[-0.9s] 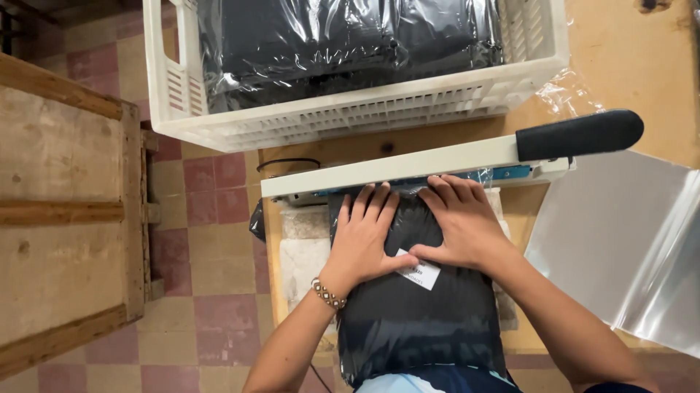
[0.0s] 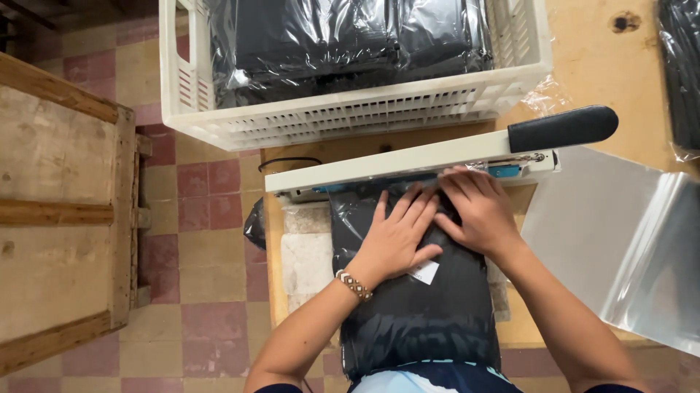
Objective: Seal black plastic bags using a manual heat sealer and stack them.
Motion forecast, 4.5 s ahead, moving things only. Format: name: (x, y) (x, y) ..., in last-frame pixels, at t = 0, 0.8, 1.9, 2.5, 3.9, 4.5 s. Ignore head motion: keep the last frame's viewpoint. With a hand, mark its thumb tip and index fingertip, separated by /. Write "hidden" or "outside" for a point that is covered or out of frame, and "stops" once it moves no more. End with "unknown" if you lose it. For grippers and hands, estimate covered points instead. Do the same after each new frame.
white heat sealer lever with black handle: (432, 156) (417, 168) (412, 169) (407, 171) (415, 142) (412, 175)
left hand: (439, 243)/(434, 196) (451, 244)/(448, 190) (481, 253)/(482, 209) (479, 256)/(478, 215) (363, 350)/(351, 319) (374, 302)/(361, 281)
right hand: (431, 221)/(438, 179) (454, 151)/(472, 137) (450, 156)/(468, 144) (446, 157)/(462, 147) (503, 153)/(493, 121) (458, 157)/(471, 145)

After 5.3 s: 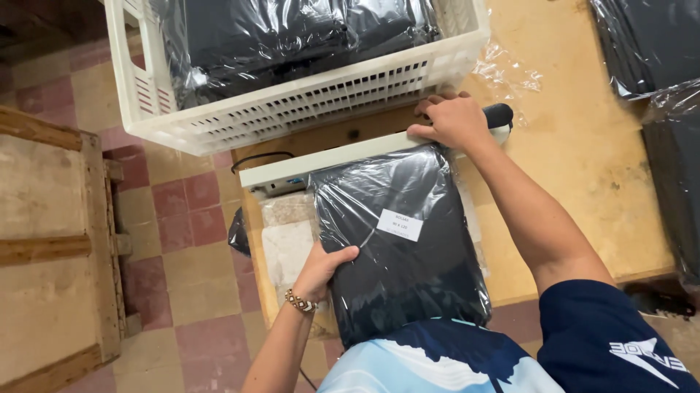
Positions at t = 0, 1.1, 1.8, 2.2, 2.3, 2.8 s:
wrapped pack of black bags with white label: (399, 242) (402, 247) (406, 266) (379, 289) (377, 289) (376, 281)
white heat sealer lever with black handle: (374, 147) (376, 146) (380, 147) (386, 151) (379, 165) (379, 165)
left hand: (365, 246)/(353, 233) (365, 250)/(355, 237) (362, 281)/(357, 260) (350, 343)/(340, 319) (349, 351)/(334, 328) (329, 352)/(316, 344)
right hand: (408, 128)/(419, 113) (408, 127)/(420, 112) (409, 125)/(424, 113) (422, 130)/(433, 118) (456, 175)/(451, 150) (433, 320)/(438, 312)

